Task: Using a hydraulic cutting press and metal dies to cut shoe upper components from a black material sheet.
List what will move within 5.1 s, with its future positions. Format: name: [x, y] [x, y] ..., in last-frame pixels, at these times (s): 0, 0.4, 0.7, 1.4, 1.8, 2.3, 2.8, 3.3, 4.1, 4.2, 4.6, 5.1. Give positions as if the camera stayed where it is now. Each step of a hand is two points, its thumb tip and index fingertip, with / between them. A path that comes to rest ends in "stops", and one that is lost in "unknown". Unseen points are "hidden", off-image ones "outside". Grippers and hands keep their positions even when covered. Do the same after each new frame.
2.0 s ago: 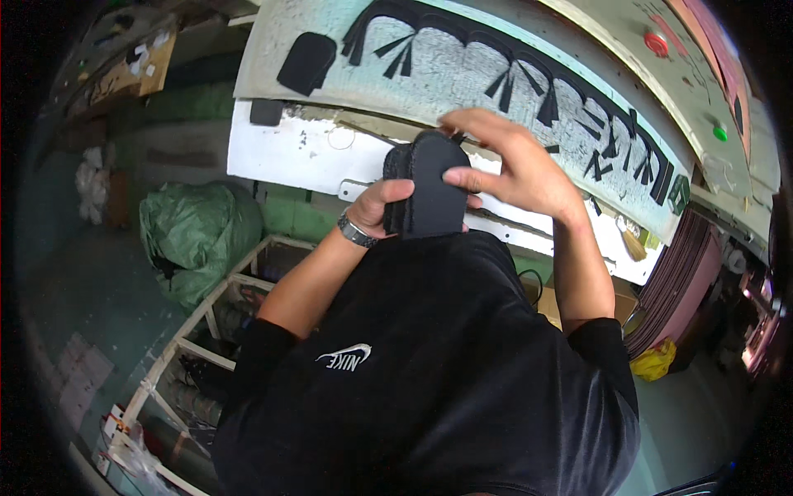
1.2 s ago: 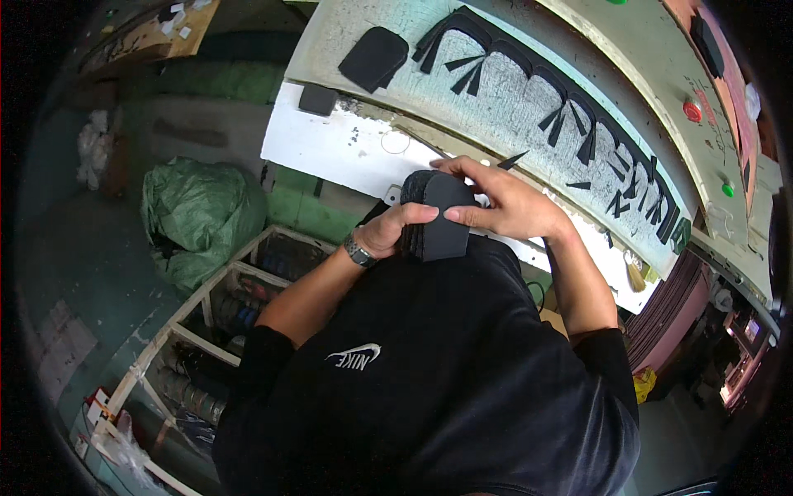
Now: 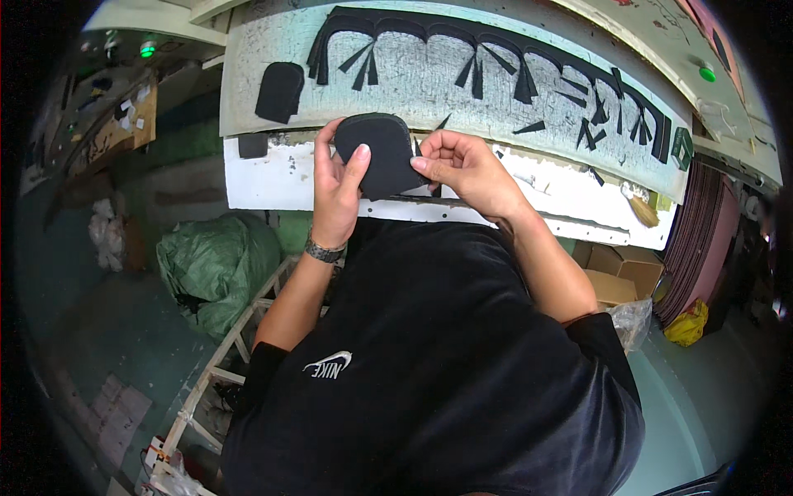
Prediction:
thick stack of black cut pieces: [379, 155] [423, 140] [457, 119] [472, 99] [482, 110] [482, 112] [480, 111] [480, 112] [474, 108] [473, 107] [446, 112] [438, 108]
single black cut piece: hidden hidden hidden hidden [458, 147] [458, 147] [458, 147] [458, 147] [458, 147] [458, 147] [414, 165] [418, 152]
white-handled knife: [554, 178] [554, 178] [554, 178] [554, 178] [554, 178] [560, 172] [538, 146] [509, 133] [520, 179] [516, 194] stops
left hand: [364, 150]/[345, 120] [411, 134]/[385, 106] [459, 116]/[430, 83] [471, 109]/[446, 57] [495, 96]/[497, 65] [509, 91]/[513, 91] [505, 89]/[514, 89] [505, 88]/[512, 91] [498, 96]/[499, 73] [483, 93]/[488, 68] [407, 165]/[391, 125] [394, 133]/[393, 122]
right hand: [414, 163]/[418, 162] [465, 139]/[464, 137] [495, 124]/[496, 104] [507, 107]/[506, 87] [517, 106]/[515, 81] [558, 167]/[564, 155] [540, 163]/[548, 149] [522, 153]/[525, 143] [542, 162]/[552, 150] [519, 131]/[528, 120] [456, 112]/[484, 110] [442, 110]/[473, 111]

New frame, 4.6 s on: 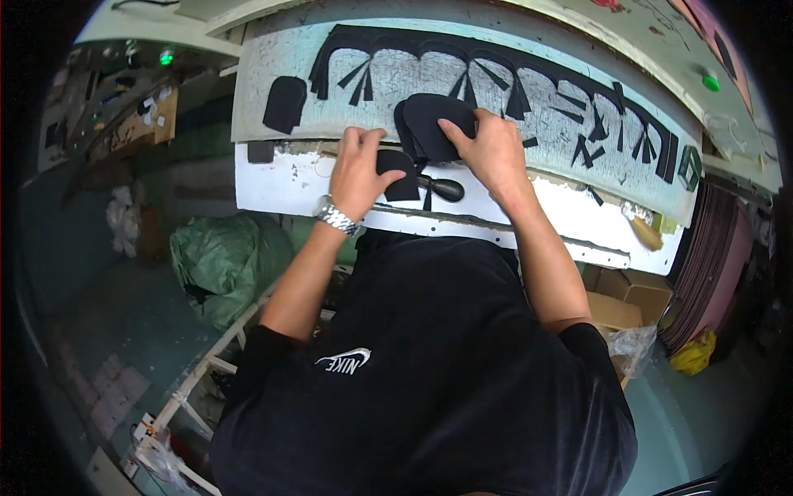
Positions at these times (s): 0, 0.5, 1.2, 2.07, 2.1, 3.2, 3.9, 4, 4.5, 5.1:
thick stack of black cut pieces: [436, 126] [431, 123] [417, 135] [439, 108] [437, 104] [422, 118] [395, 61] outside outside hidden
single black cut piece: [398, 176] [392, 163] [398, 146] hidden hidden hidden hidden hidden hidden hidden
long black sheet with cutouts: [502, 56] [502, 56] [502, 56] [502, 56] [502, 56] [502, 56] [502, 56] [502, 56] [502, 56] [554, 65]
left hand: [398, 176]/[385, 138] [381, 145]/[382, 135] [397, 150]/[400, 145] [303, 117]/[266, 102] [299, 114]/[265, 102] [397, 114]/[378, 90] [340, 113]/[334, 87] [314, 125]/[322, 101] [347, 96]/[353, 88] [480, 49]/[484, 28]
right hand: [444, 127]/[475, 126] [431, 125]/[464, 127] [398, 141]/[438, 123] [417, 118]/[441, 81] [414, 115]/[434, 81] [418, 148]/[436, 83] [410, 82]/[411, 32] outside unknown

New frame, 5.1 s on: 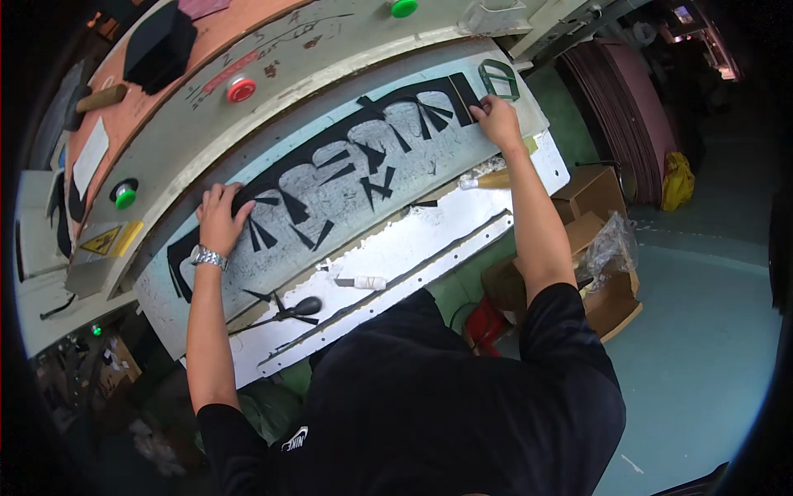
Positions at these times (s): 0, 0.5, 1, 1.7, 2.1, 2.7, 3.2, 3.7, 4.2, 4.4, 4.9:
white-handled knife: [362, 283] [362, 283] [362, 283] [391, 273] [467, 265] [478, 265] [496, 141] [459, 103] [444, 109] stops
long black sheet with cutouts: [325, 140] [308, 184] [281, 166] [245, 223] [308, 195] [313, 195] [333, 156] [342, 147] [345, 146] stops
left hand: [248, 208]/[238, 189] [220, 268]/[205, 245] [215, 274]/[205, 260] [287, 263]/[278, 248] [458, 137]/[439, 117] [472, 141]/[463, 125] [422, 113]/[419, 108] [437, 108]/[431, 97] [438, 107]/[435, 99] stops
right hand: [470, 111]/[481, 108] [450, 133]/[452, 128] [380, 230]/[384, 214] [407, 290]/[407, 276] [482, 276]/[480, 257] [486, 278]/[482, 263] [504, 154]/[500, 153] [463, 111]/[470, 113] [452, 110]/[460, 117] stops

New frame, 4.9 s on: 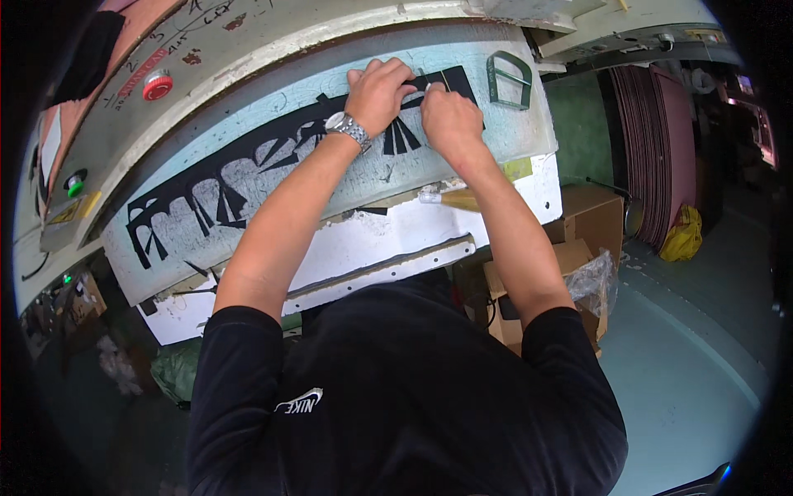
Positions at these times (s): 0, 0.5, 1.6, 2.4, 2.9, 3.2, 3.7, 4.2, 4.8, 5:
white-handled knife: [424, 89] [422, 86] [420, 84] [439, 105] [398, 236] [446, 102] [426, 94] [426, 97] [432, 105] [436, 105]
right hand: [431, 104]/[438, 110] [433, 103]/[436, 107] [432, 108]/[435, 111] [444, 132]/[448, 134] [404, 247]/[412, 241] [441, 116]/[448, 123] [428, 103]/[439, 111] [431, 119]/[435, 119] [435, 127]/[441, 131] [435, 117]/[444, 126]

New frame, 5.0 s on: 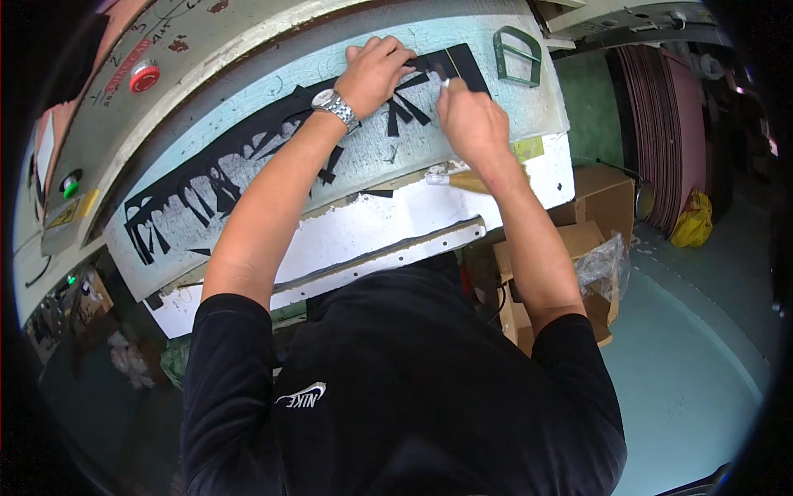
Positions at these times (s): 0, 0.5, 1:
white-handled knife: [444, 82] [434, 71] [434, 68]
right hand: [442, 94]/[452, 103] [435, 80]/[444, 88] [439, 87]/[443, 90]

